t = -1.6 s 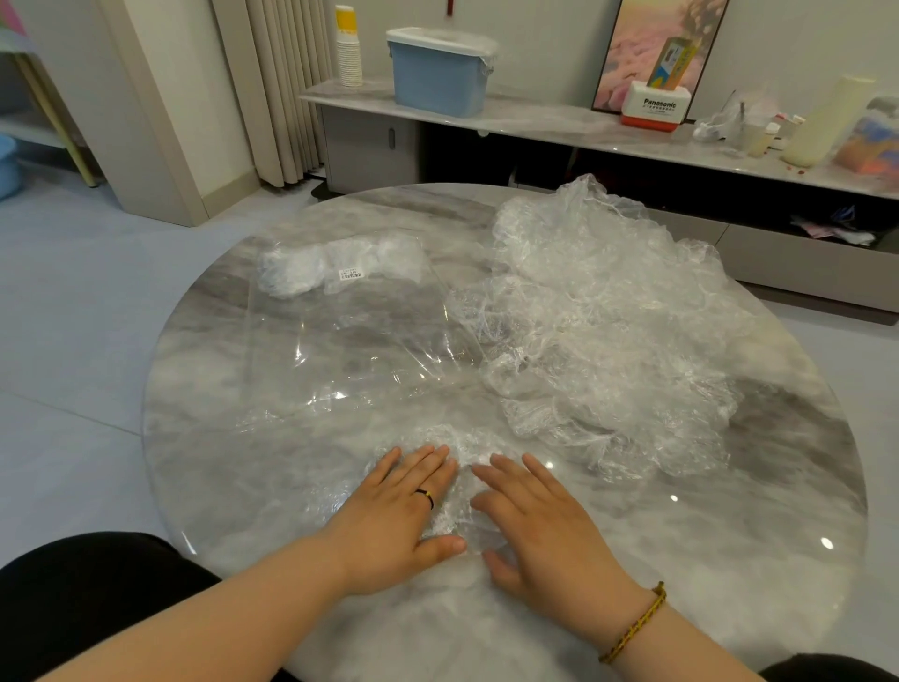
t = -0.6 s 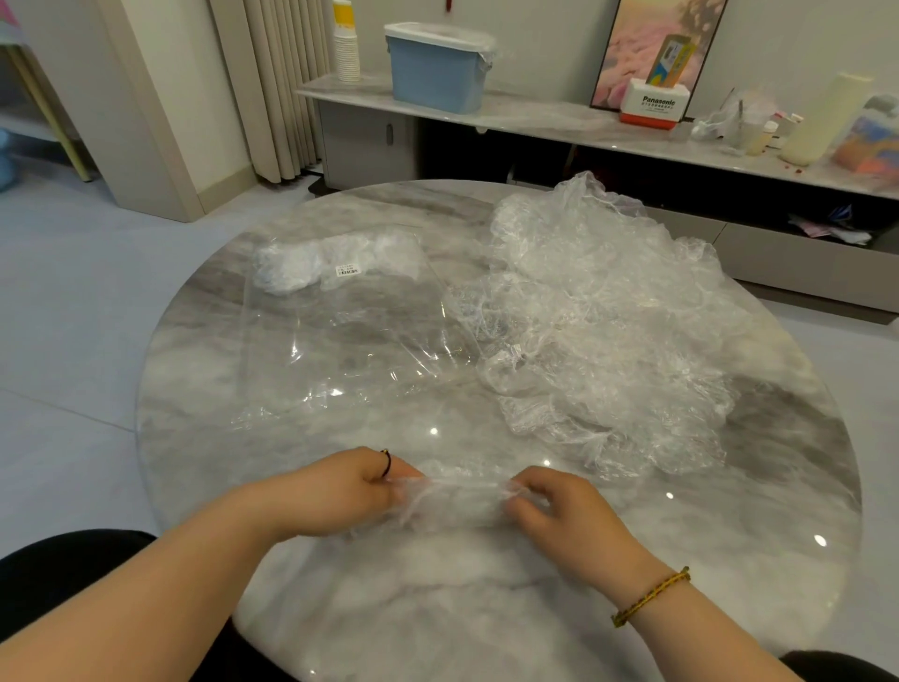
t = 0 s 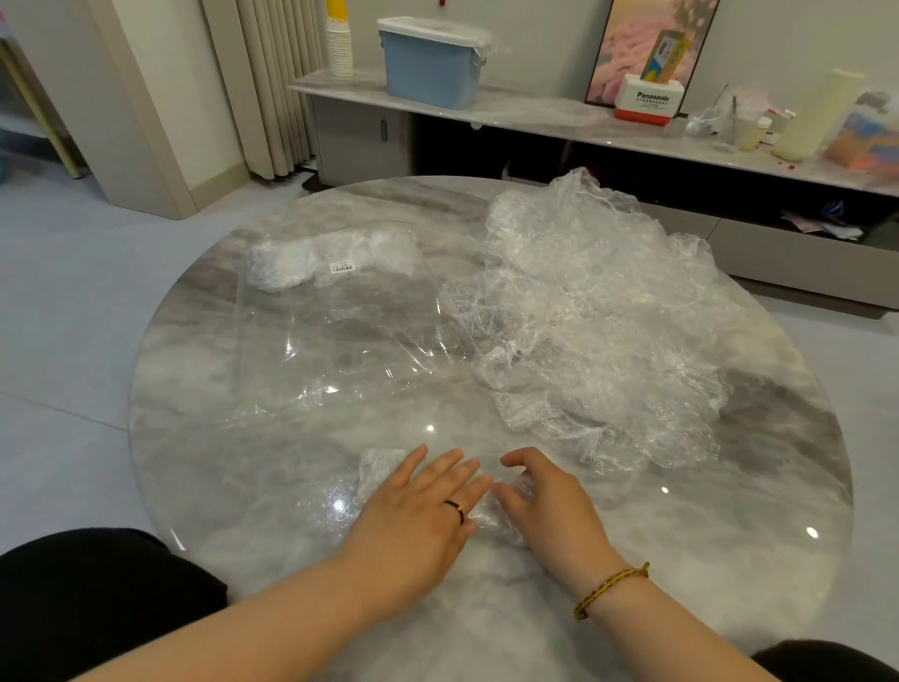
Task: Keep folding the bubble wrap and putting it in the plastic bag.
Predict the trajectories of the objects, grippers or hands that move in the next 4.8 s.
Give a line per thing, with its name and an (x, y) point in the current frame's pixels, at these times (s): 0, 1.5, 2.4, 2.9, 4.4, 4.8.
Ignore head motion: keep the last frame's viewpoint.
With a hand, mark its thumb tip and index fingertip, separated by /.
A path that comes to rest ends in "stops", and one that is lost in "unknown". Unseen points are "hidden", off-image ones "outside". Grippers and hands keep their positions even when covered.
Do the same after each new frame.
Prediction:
clear elastic-edged plastic wrap: (447, 492) (469, 502) (489, 381) (441, 484) (439, 455) (436, 458)
left hand: (471, 513)/(468, 499) (457, 489)/(453, 450) (455, 403)/(462, 383) (441, 545)/(449, 531) (428, 462)/(439, 391) (432, 462)/(442, 394)
right hand: (489, 472)/(495, 445) (517, 464)/(520, 435) (455, 398)/(447, 382) (457, 521)/(466, 532) (443, 458)/(444, 415) (438, 470)/(441, 451)

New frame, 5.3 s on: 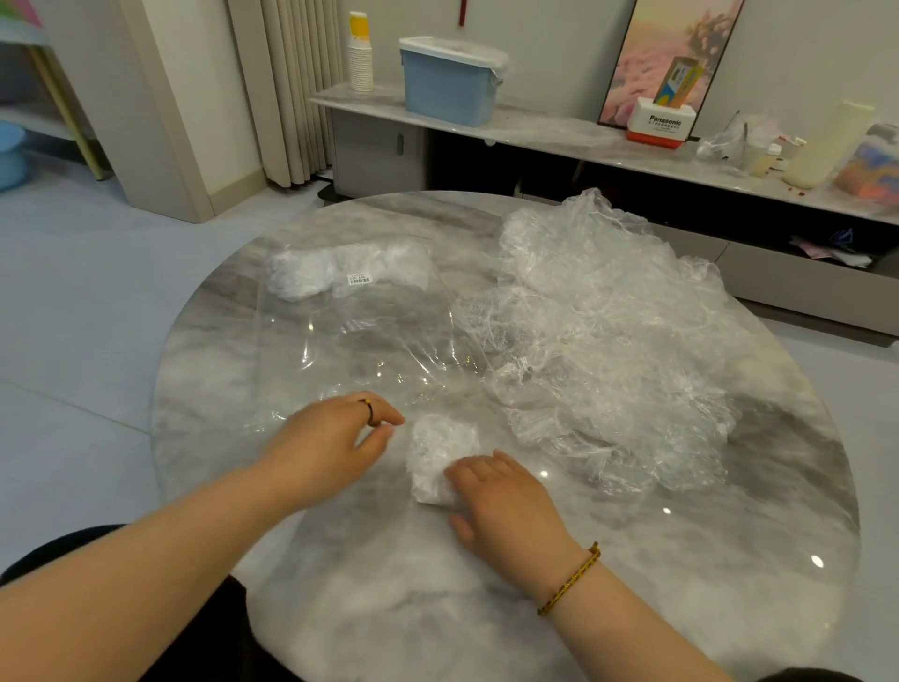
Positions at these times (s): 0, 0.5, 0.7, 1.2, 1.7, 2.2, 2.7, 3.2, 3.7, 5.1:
clear elastic-edged plastic wrap: (442, 457) (446, 433) (438, 381) (385, 363) (373, 397) (376, 326) (382, 273) (331, 309) (316, 285) (245, 306)
clear plastic bag with label: (362, 335) (362, 335) (363, 332) (360, 332) (351, 317) (397, 318) (394, 314) (371, 351) (365, 350) (342, 337)
left hand: (402, 409)/(411, 403) (306, 381)/(305, 384) (315, 417)/(318, 388) (323, 430)/(323, 390) (321, 392)/(310, 314) (331, 390)/(350, 288) (355, 378)/(367, 293) (255, 321)/(233, 328) (311, 366)/(315, 381) (284, 377)/(282, 386)
right hand: (448, 550)/(447, 511) (463, 457)/(460, 455) (466, 389)/(474, 409) (411, 359)/(396, 355) (387, 384)/(390, 377) (395, 315)/(391, 328) (403, 276)/(395, 283) (335, 299)/(332, 292) (312, 282)/(309, 276) (410, 405)/(391, 387)

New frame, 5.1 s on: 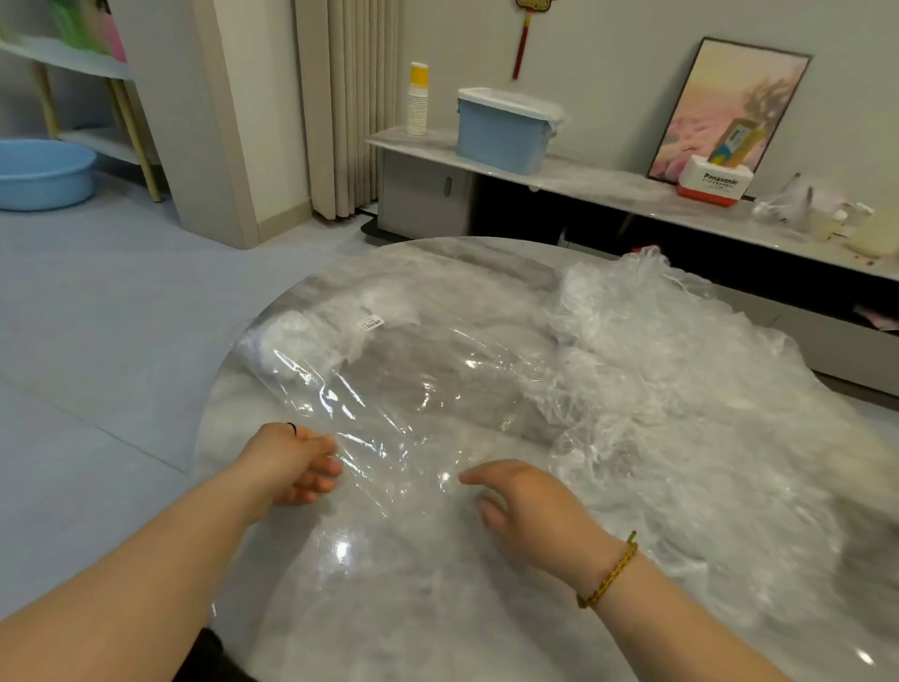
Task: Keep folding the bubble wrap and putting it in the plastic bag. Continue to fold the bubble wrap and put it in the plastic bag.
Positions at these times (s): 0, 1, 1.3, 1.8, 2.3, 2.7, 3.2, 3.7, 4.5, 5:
clear elastic-edged plastic wrap: hidden (632, 501) (594, 571) (566, 629) (587, 664) (577, 630) (588, 647) (584, 634) (583, 634) (596, 644)
left hand: (334, 439)/(333, 451) (503, 546)/(506, 525) (543, 679)/(561, 545) (479, 644)/(472, 667) outside/(520, 661) (494, 619)/(506, 635) outside/(573, 669) outside/(528, 661) (514, 613)/(533, 622) (631, 644)/(630, 596)
right hand: (472, 484)/(449, 460) (643, 471)/(630, 471) (608, 601)/(587, 586) outside/(575, 678) outside (628, 651)/outside (636, 655)/(619, 610) outside (656, 647)/(653, 673) (638, 603)/(626, 571)

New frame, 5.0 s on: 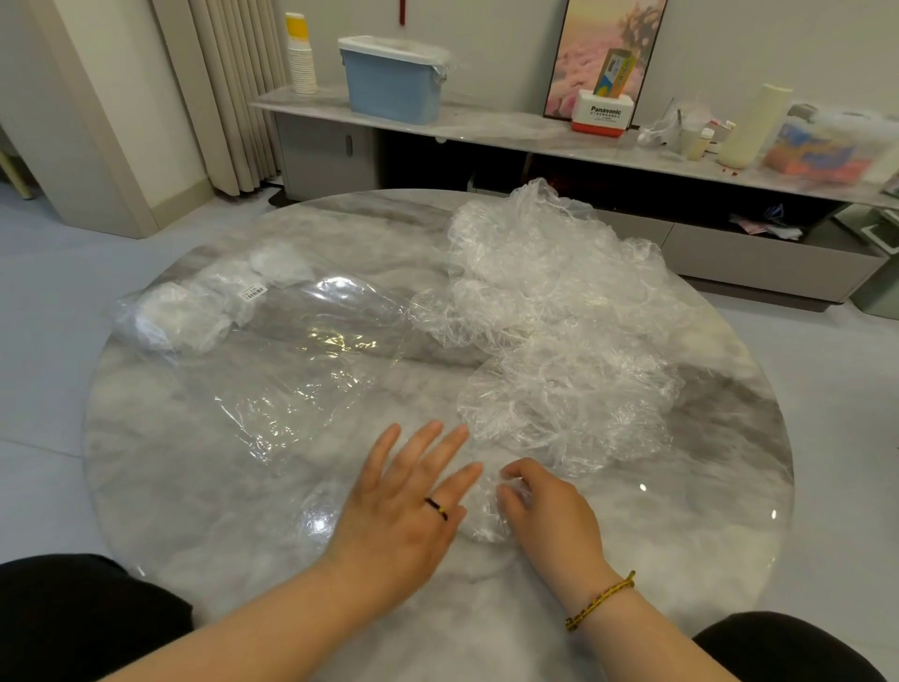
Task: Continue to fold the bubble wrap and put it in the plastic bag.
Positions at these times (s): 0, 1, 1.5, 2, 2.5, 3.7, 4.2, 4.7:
clear elastic-edged plastic wrap: (461, 499) (455, 495) (457, 508) (450, 525) (445, 491) (427, 478) (425, 466) (427, 469)
left hand: (465, 481)/(474, 452) (459, 518)/(438, 429) (445, 482)/(423, 471) (463, 508)/(463, 460) (449, 454)/(439, 460) (412, 508)/(396, 500) (418, 457)/(432, 428) (413, 479)/(421, 405)
right hand: (503, 467)/(498, 447) (472, 477)/(466, 513) (510, 476)/(515, 427) (504, 445)/(507, 432) (452, 492)/(472, 498) (432, 504)/(478, 530) (438, 447)/(446, 451) (437, 454)/(425, 469)

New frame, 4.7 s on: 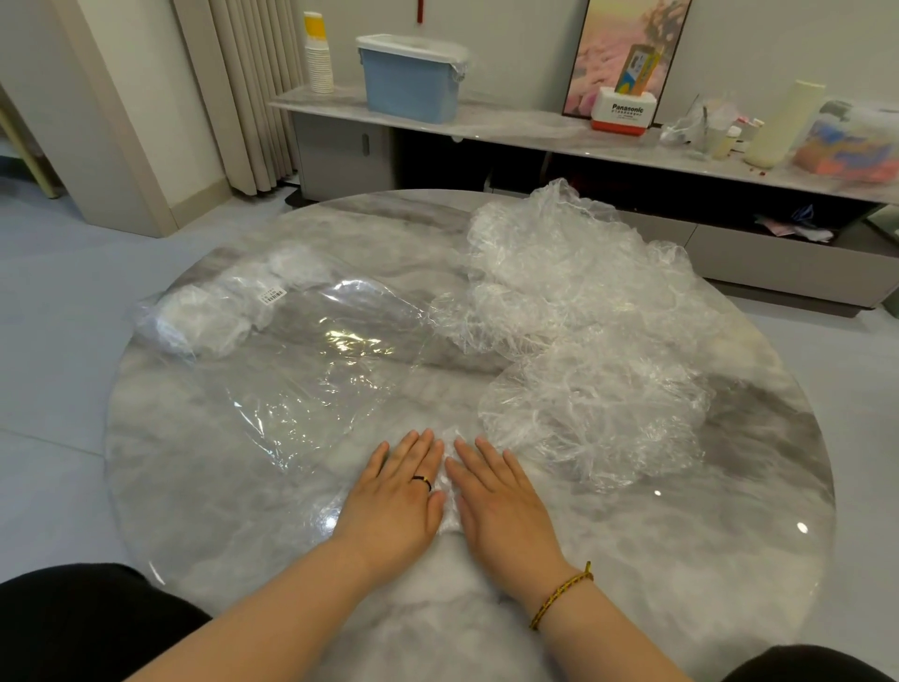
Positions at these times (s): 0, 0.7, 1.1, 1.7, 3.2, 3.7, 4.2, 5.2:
clear plastic bag with label: (306, 349) (306, 349) (304, 347) (294, 360) (339, 345) (354, 334) (348, 334) (391, 331)
clear elastic-edged plastic wrap: (449, 482) (436, 484) (405, 453) (380, 327) (276, 399) (298, 359) (342, 299) (383, 274)
left hand: (438, 495)/(443, 414) (403, 423)/(419, 400) (330, 387)/(327, 396) (344, 490)/(349, 427) (290, 433)/(284, 354) (272, 431)/(307, 333) (296, 413)/(305, 327) (298, 426)/(335, 334)
right hand: (461, 466)/(447, 481) (461, 535)/(453, 500) (463, 474)/(451, 481) (440, 298)/(422, 304) (359, 401)/(350, 390) (369, 360)/(359, 350) (369, 305)/(375, 313) (402, 295)/(452, 269)

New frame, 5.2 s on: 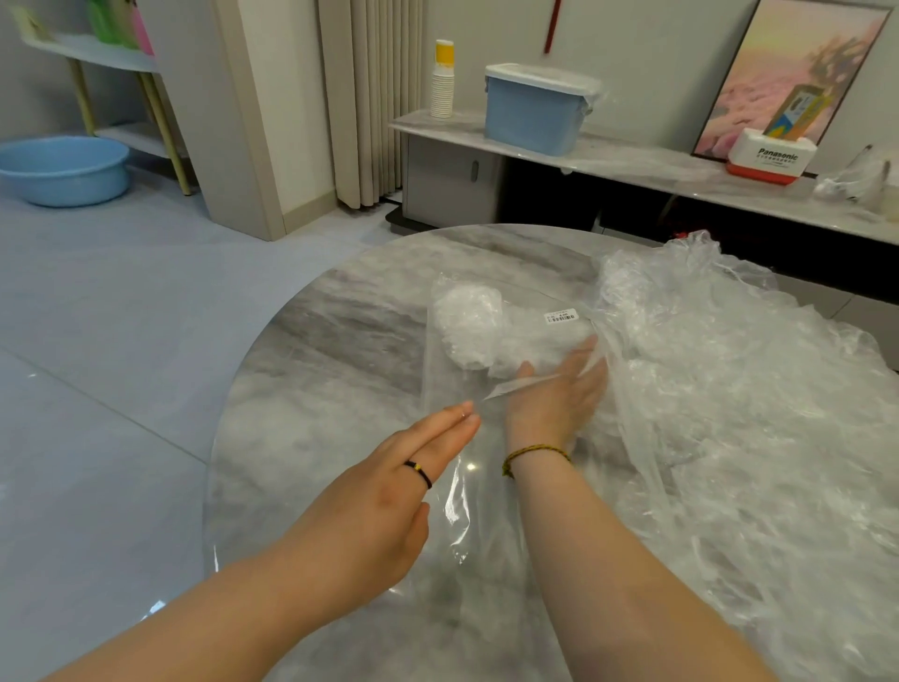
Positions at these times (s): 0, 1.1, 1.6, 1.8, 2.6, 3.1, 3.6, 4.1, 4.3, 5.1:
clear plastic bag with label: (527, 408) (517, 400) (496, 404) (456, 401) (462, 387) stops
clear elastic-edged plastic wrap: (541, 349) (537, 346) (509, 360) stops
clear elastic-edged plastic wrap: hidden hidden hidden hidden (707, 538) (663, 609) (601, 624) (570, 606) (563, 607) (559, 644)
left hand: (420, 522)/(481, 419) (410, 464)/(438, 389) (335, 447)/(364, 345) (314, 449)/(342, 349) (453, 519)/(444, 500) (532, 675)/(556, 615) (523, 656)/(473, 673) (487, 665)/(454, 666) outside outside/(558, 677)
right hand: (533, 358)/(596, 336) (521, 354)/(545, 324) (454, 447)/(434, 424) (500, 521)/(478, 515) (725, 637)/(716, 602) outside (707, 595)/(693, 578) outside outside/(611, 675) (636, 655)/(644, 676)

